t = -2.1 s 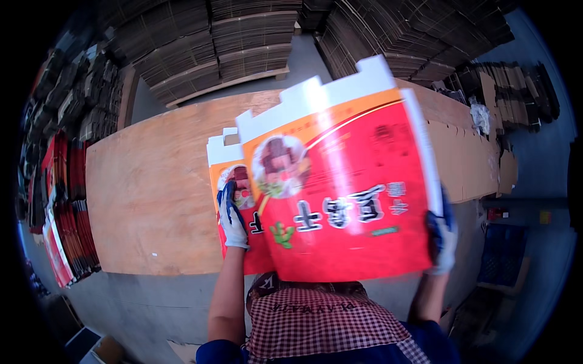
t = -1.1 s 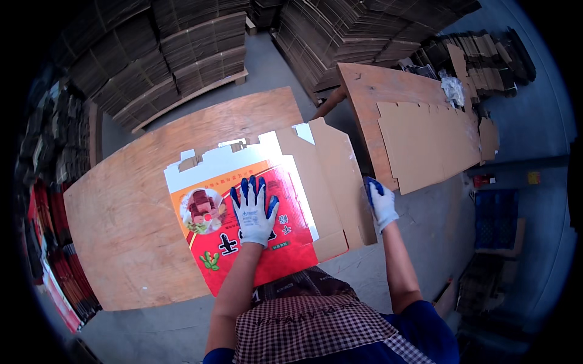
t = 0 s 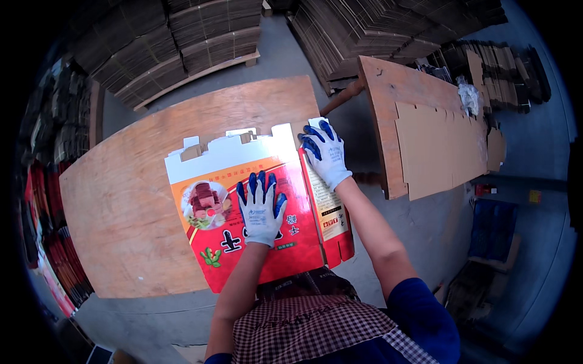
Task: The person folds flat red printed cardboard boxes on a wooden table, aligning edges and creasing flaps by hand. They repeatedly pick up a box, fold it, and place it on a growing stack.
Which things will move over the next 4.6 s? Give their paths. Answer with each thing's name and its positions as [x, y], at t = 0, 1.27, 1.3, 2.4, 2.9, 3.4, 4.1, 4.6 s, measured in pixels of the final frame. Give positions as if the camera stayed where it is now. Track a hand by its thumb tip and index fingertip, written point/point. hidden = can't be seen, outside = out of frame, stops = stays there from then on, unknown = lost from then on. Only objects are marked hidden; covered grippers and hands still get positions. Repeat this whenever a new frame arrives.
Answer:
red printed cardboard box: [442, 148] [442, 148] [442, 148] [442, 148] [442, 148] [428, 159] [443, 187] [269, 218]
left hand: [281, 201]/[272, 178] [292, 137]/[292, 115] [292, 137]/[292, 115] [284, 133]/[284, 117] [247, 157]/[235, 137] [206, 215]/[179, 209] [218, 218]/[210, 202] [189, 230]/[190, 208]
right hand: [307, 148]/[303, 138] [306, 154]/[303, 142] [306, 154]/[303, 142] [307, 183]/[313, 164] [377, 198]/[395, 183] [369, 209]/[389, 187] [524, 289]/[528, 257] [339, 230]/[343, 210]

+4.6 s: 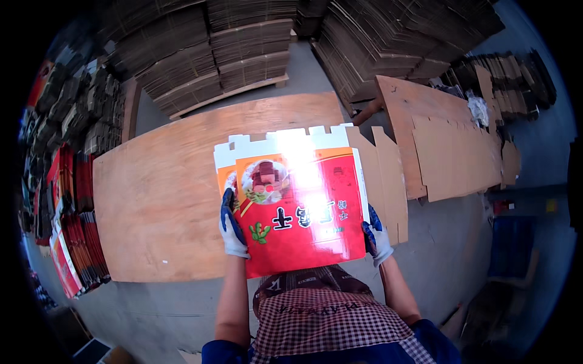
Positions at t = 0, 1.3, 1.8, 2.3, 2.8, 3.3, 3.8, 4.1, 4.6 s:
red printed cardboard box: [301, 205] [289, 205] [291, 204] [290, 207] [288, 206] [285, 202] stops
red printed cardboard box: [457, 157] [457, 157] [457, 157] [457, 157] [457, 157] [457, 157] [442, 161] [439, 164] [438, 174]
left hand: [227, 210]/[228, 193] [322, 194]/[316, 174] [321, 193]/[317, 173] [322, 193]/[317, 172] [320, 190]/[316, 173] [315, 189]/[310, 167] [309, 188]/[307, 168] [305, 185]/[300, 167] [269, 216]/[261, 198]
right hand: [362, 223]/[365, 206] [395, 184]/[389, 181] [335, 154]/[332, 144] [334, 158]/[331, 149] [332, 169]/[333, 152] [390, 213]/[403, 199] [382, 209]/[404, 188] [396, 208]/[400, 191] [533, 205]/[530, 179]

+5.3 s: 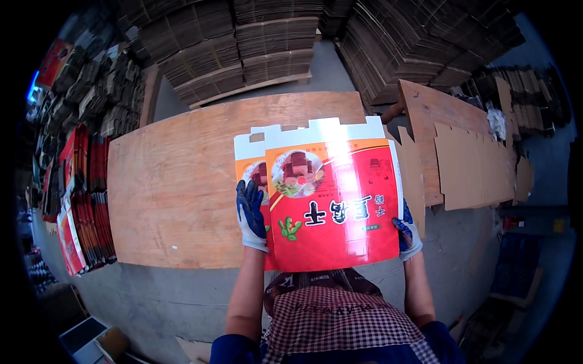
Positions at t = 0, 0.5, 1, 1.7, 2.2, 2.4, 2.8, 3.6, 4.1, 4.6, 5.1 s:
red printed cardboard box: [332, 196] [304, 199] [312, 198] [312, 196] [310, 197] [307, 197] [310, 196] [310, 196] [310, 196] [310, 196] hidden
red printed cardboard box: [474, 167] [474, 167] [474, 167] [474, 167] [474, 167] [474, 167] [474, 167] [465, 170] [465, 168] [370, 189] [309, 203]
left hand: [243, 198]/[243, 182] [242, 195]/[230, 183] [341, 200]/[339, 179] [339, 202]/[337, 178] [338, 202]/[338, 178] [338, 198]/[338, 178] [335, 198]/[332, 180] [326, 199]/[325, 177] [291, 206]/[286, 186] [267, 209]/[261, 193] [250, 210]/[238, 191]
right hand: [391, 222]/[395, 197] [359, 227]/[371, 205] [408, 200]/[413, 194] [358, 157]/[357, 138] [351, 160]/[351, 146] [348, 157]/[351, 144] [350, 219]/[358, 202] [400, 205]/[427, 188] [464, 202]/[473, 181] [473, 204]/[473, 180] [367, 224]/[377, 200]

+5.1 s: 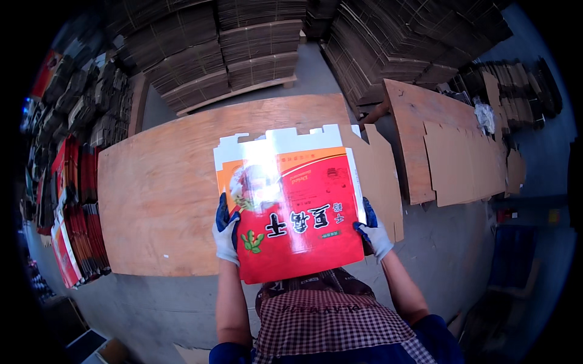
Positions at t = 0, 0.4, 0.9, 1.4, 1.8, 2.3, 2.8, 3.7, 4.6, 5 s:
red printed cardboard box: [293, 207] [298, 203] [295, 202] [294, 205] [294, 206] [292, 209] [287, 206] [281, 203] stops
red printed cardboard box: [465, 164] [465, 164] [465, 164] [465, 164] [465, 164] [465, 164] [465, 164] [463, 162] [449, 162] [406, 174]
left hand: [237, 216]/[224, 198] [325, 200]/[321, 177] [325, 199]/[322, 178] unknown
right hand: [354, 225]/[363, 200] [348, 229]/[356, 207] [396, 193]/[391, 186] [340, 158]/[338, 146] [340, 161]/[337, 150] [339, 162]/[336, 151] [338, 184]/[340, 167] [414, 181]/[435, 179] [455, 199]/[462, 176] [523, 227]/[521, 197]

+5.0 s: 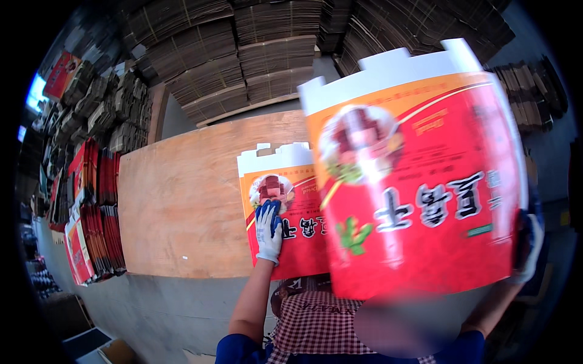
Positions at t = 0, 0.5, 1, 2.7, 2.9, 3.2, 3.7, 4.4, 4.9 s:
red printed cardboard box: [414, 177] [305, 213] [317, 205] [308, 208] stops
red printed cardboard box: [474, 169] [474, 169] [474, 169] [474, 169] [474, 169] [474, 169] [471, 169] [460, 177] [420, 176]
left hand: [282, 220]/[276, 204] [250, 221]/[237, 205] [339, 204]/[333, 184] [336, 207]/[334, 187] [335, 205]/[333, 187] [332, 204]/[326, 184] [323, 208]/[319, 186] [333, 204]/[323, 184] [274, 205]/[243, 198]
right hand: [528, 220]/[524, 191] [362, 233]/[372, 209] [377, 230]/[384, 211] [349, 173]/[353, 156] [355, 200]/[361, 182] [378, 246]/[391, 231] [436, 186]/[450, 186] [416, 220]/[420, 205] unknown

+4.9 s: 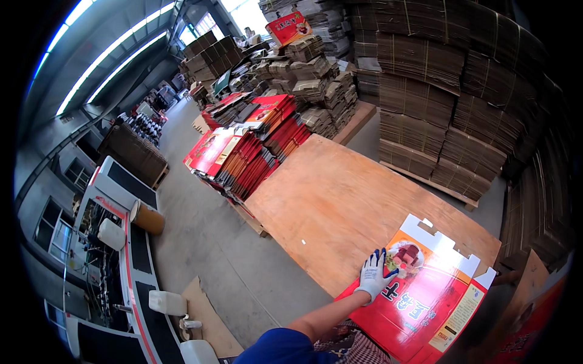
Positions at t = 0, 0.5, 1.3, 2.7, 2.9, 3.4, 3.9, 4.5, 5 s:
red printed cardboard box: [495, 333] [460, 295] [423, 289] [443, 292] [439, 292] [440, 282] [436, 281] [446, 276] [453, 277]
left hand: [398, 270]/[385, 246] [394, 264]/[387, 248] [371, 258]/[373, 250] [437, 305]/[446, 289] [436, 305]/[447, 290] [436, 306]/[444, 292] [436, 305]/[442, 294] [457, 274]/[463, 257] [467, 262]/[475, 250]

